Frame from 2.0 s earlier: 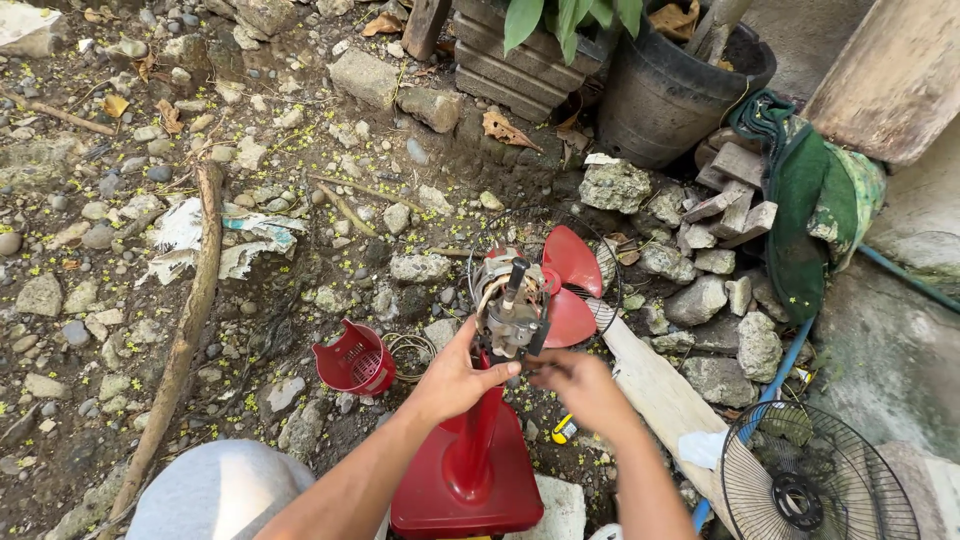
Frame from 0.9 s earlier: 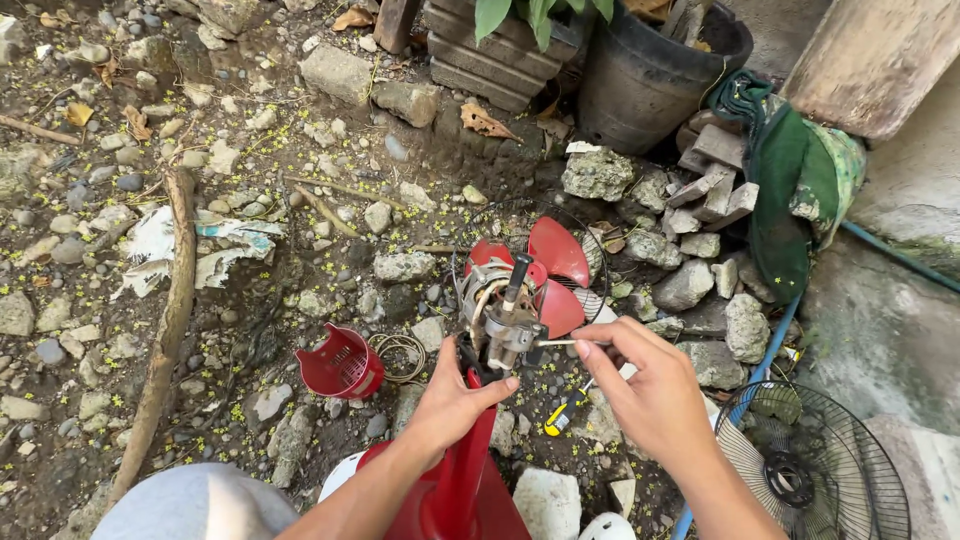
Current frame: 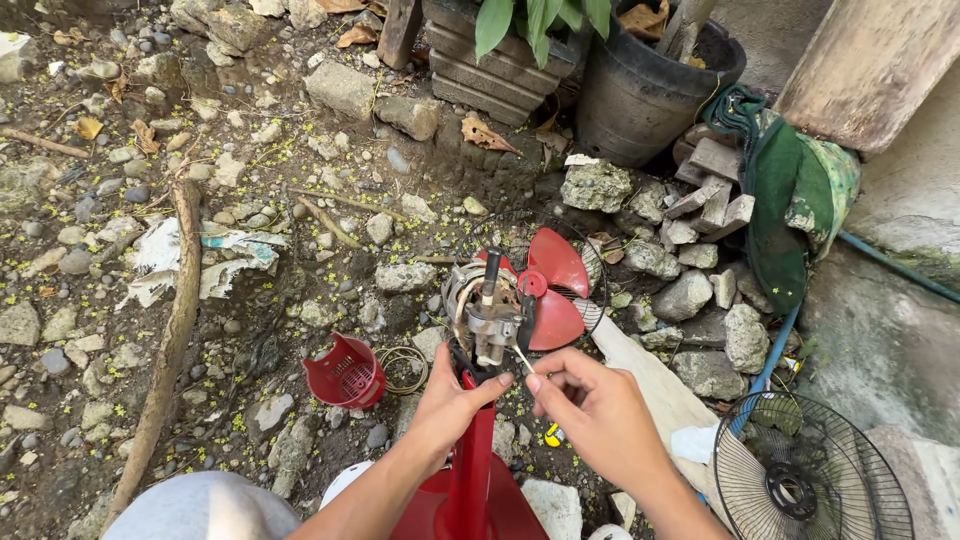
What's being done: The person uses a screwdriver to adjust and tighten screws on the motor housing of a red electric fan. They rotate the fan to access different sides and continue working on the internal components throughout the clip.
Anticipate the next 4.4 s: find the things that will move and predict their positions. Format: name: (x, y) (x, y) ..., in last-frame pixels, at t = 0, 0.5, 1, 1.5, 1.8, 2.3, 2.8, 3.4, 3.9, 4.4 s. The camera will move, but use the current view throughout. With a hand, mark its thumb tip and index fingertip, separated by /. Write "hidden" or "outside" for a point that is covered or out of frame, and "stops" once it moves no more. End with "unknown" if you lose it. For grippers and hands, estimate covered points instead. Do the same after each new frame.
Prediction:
white cotton swab: (526, 364) (544, 330) (585, 298) (569, 313) (567, 301) (558, 312) (565, 326) (552, 342) (545, 325) (534, 331)
left hand: (509, 378)/(479, 346) (511, 373)/(479, 339) (521, 369)/(491, 339) (518, 378)/(483, 329) (521, 380)/(482, 334) (520, 381)/(485, 334) (520, 379)/(484, 336) (510, 363)/(478, 335) (505, 359)/(482, 341) (510, 365)/(487, 339)
right hand: (538, 387)/(534, 377) (554, 343)/(548, 337) (609, 316)/(605, 297) (589, 314)/(576, 303) (587, 311)/(573, 294) (577, 322)/(565, 308) (587, 322)/(575, 314) (565, 351)/(566, 342) (557, 336)/(557, 336) (545, 340)/(542, 339)

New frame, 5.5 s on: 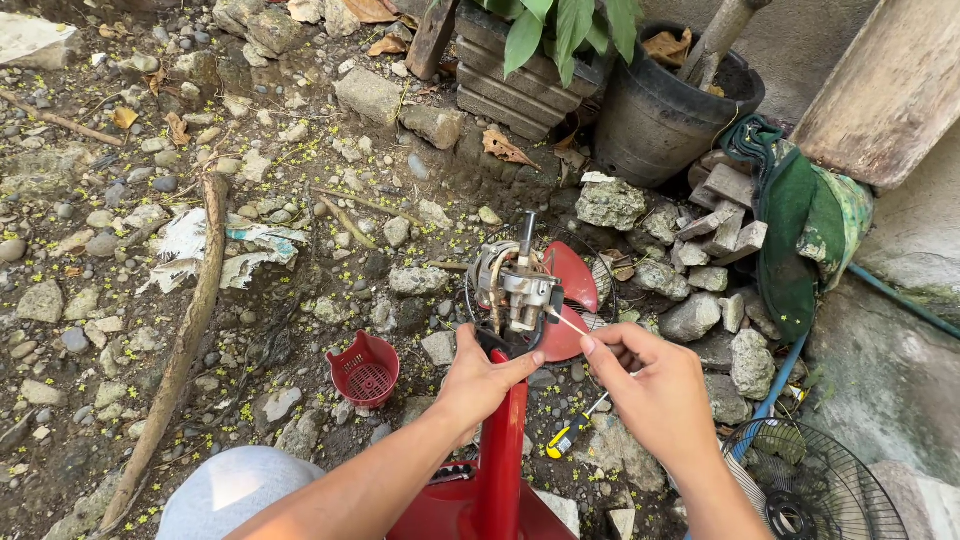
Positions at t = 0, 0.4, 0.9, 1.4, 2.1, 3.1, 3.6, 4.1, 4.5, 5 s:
white cotton swab: (571, 326) (564, 329) (567, 338) (570, 346) (575, 345) (586, 332) (575, 334) (575, 334) (572, 349) (572, 343)
right hand: (587, 344)/(585, 343) (579, 343)/(574, 335) (576, 352)/(570, 355) (580, 359)/(576, 360) (584, 358)/(583, 367) (595, 343)/(594, 337) (584, 345)/(582, 337) (583, 349)/(583, 337) (585, 357)/(580, 356) (586, 349)/(584, 349)

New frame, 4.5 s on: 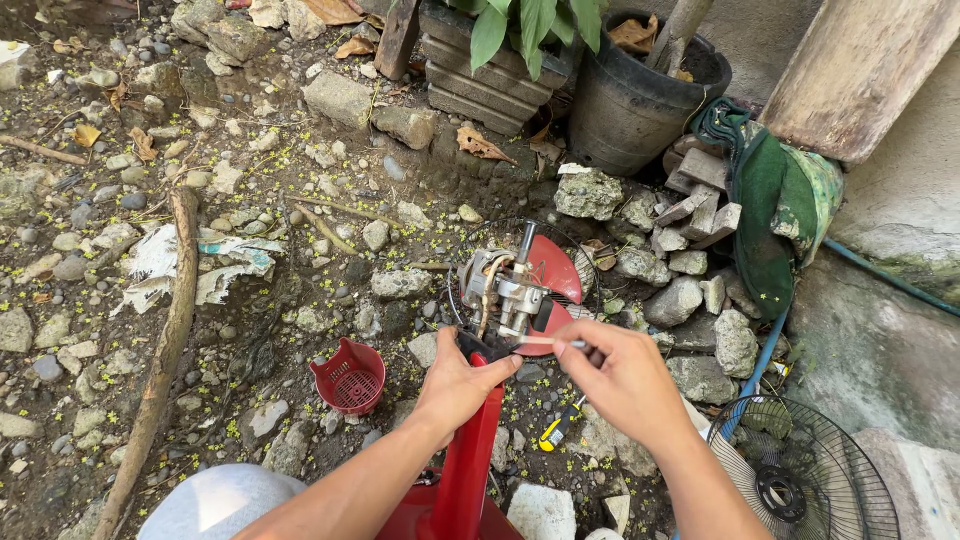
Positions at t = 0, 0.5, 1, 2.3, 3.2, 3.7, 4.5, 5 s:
white cotton swab: (546, 341) (546, 334) (555, 326) (547, 322) (535, 328) (515, 327) stops
left hand: (518, 361)/(458, 330) (516, 359)/(467, 328) (517, 358)/(468, 329) (516, 357)/(469, 328) (515, 357)/(484, 333) (506, 350)/(485, 338) (504, 349)/(480, 340) (510, 349)/(476, 335)
right hand: (558, 348)/(555, 347) (559, 340)/(558, 339) (566, 334)/(561, 334) (561, 334)/(553, 335) (540, 341)/(535, 339) (521, 349)/(512, 351) stops

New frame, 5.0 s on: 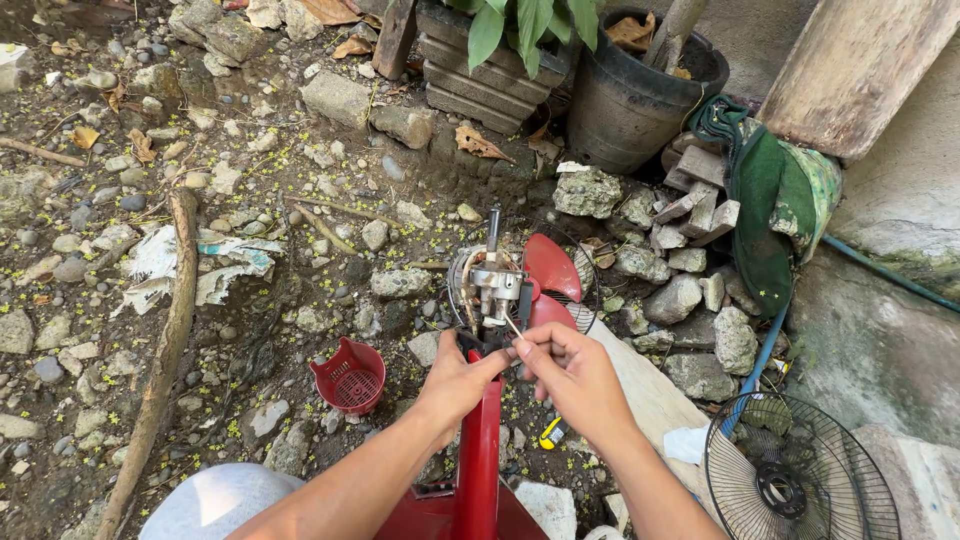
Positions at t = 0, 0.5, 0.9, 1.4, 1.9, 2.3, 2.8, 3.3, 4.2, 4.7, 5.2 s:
red stand fan with exposed motor: (483, 413) (485, 401) (486, 402) (483, 395) (479, 396) (476, 396) (479, 395) (474, 391) (467, 392) stops
white cotton swab: (516, 330) (531, 318) (542, 328) (536, 327) (541, 327) (546, 329) (553, 326) (551, 328) (559, 324) (548, 334) (551, 331)
left hand: (511, 350)/(477, 336) (506, 348)/(452, 323) (512, 351)/(446, 318) (505, 351)/(446, 316) (508, 355)/(458, 318) (509, 352)/(466, 322) (510, 354)/(462, 326) (510, 353)/(459, 320) (502, 347)/(442, 310) stops
right hand: (522, 347)/(515, 345) (543, 329)/(541, 330) (551, 335)/(551, 335) (544, 336)/(541, 336) (543, 336)/(540, 334) (546, 335)/(545, 335) (554, 332)/(554, 331) (554, 335)/(552, 330) (566, 335)/(569, 331) (555, 345)/(553, 337) (556, 340)/(555, 337)

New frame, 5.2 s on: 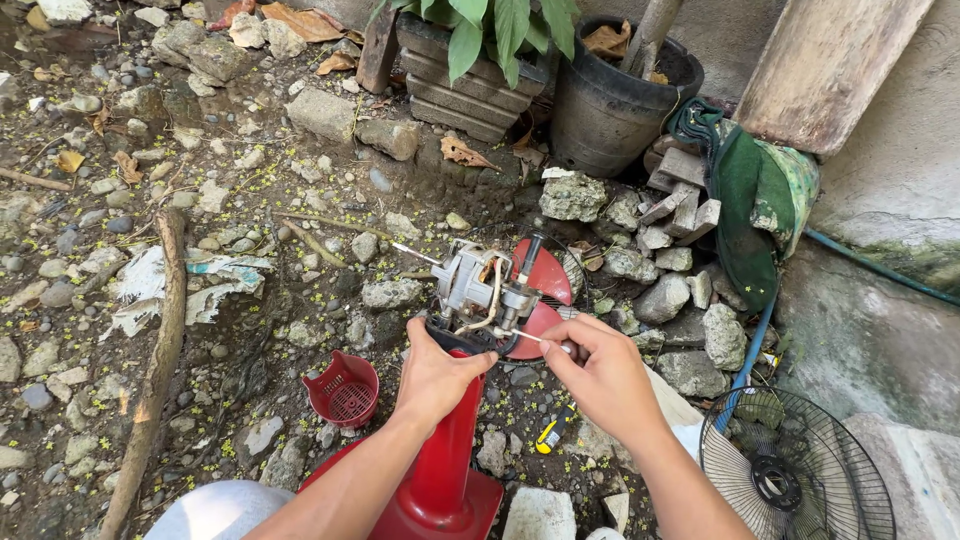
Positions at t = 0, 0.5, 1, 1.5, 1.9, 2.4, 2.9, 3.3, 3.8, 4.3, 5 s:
right hand: (543, 348)/(542, 345) (557, 345)/(556, 339) (548, 345)/(548, 339) (547, 349)/(545, 341) (553, 341)/(553, 334) (549, 338)/(552, 335) (543, 340)/(545, 337) (551, 337)/(553, 328) (550, 336)/(547, 324) (544, 332)/(549, 323) (553, 336)/(554, 332)

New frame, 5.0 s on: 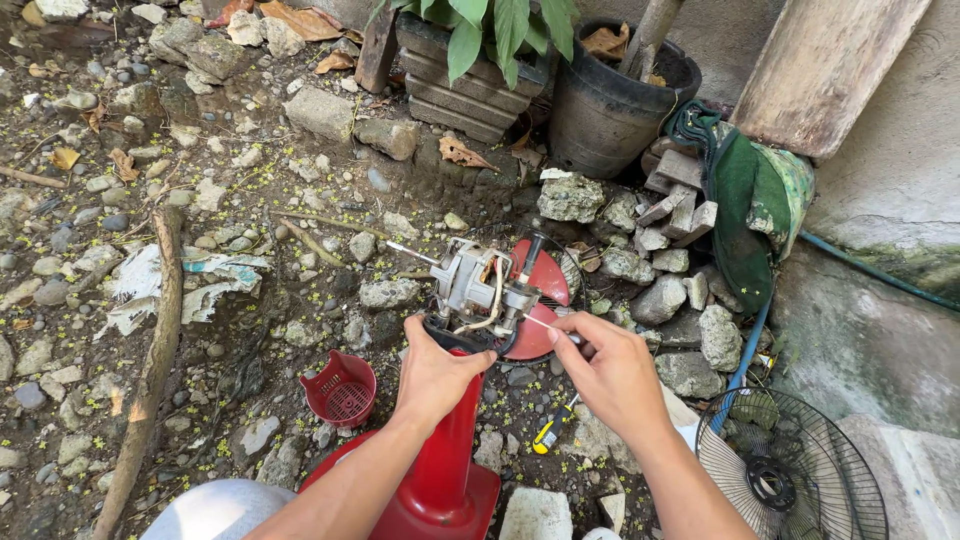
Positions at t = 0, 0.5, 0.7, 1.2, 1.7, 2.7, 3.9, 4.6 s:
white cotton swab: (546, 326) (533, 332) (553, 314) (539, 318) (529, 320) (518, 330) (525, 336) (553, 321)
left hand: (492, 357)/(426, 317) (493, 354)/(429, 317) (493, 355)/(430, 321) (495, 356)/(439, 321) stops
right hand: (552, 336)/(554, 331) (540, 342)/(543, 332) (558, 331)/(556, 327) (538, 330)/(531, 336) (530, 335)/(523, 342) (522, 346)/(517, 347) (517, 354)/(522, 363) (559, 338)/(549, 344)

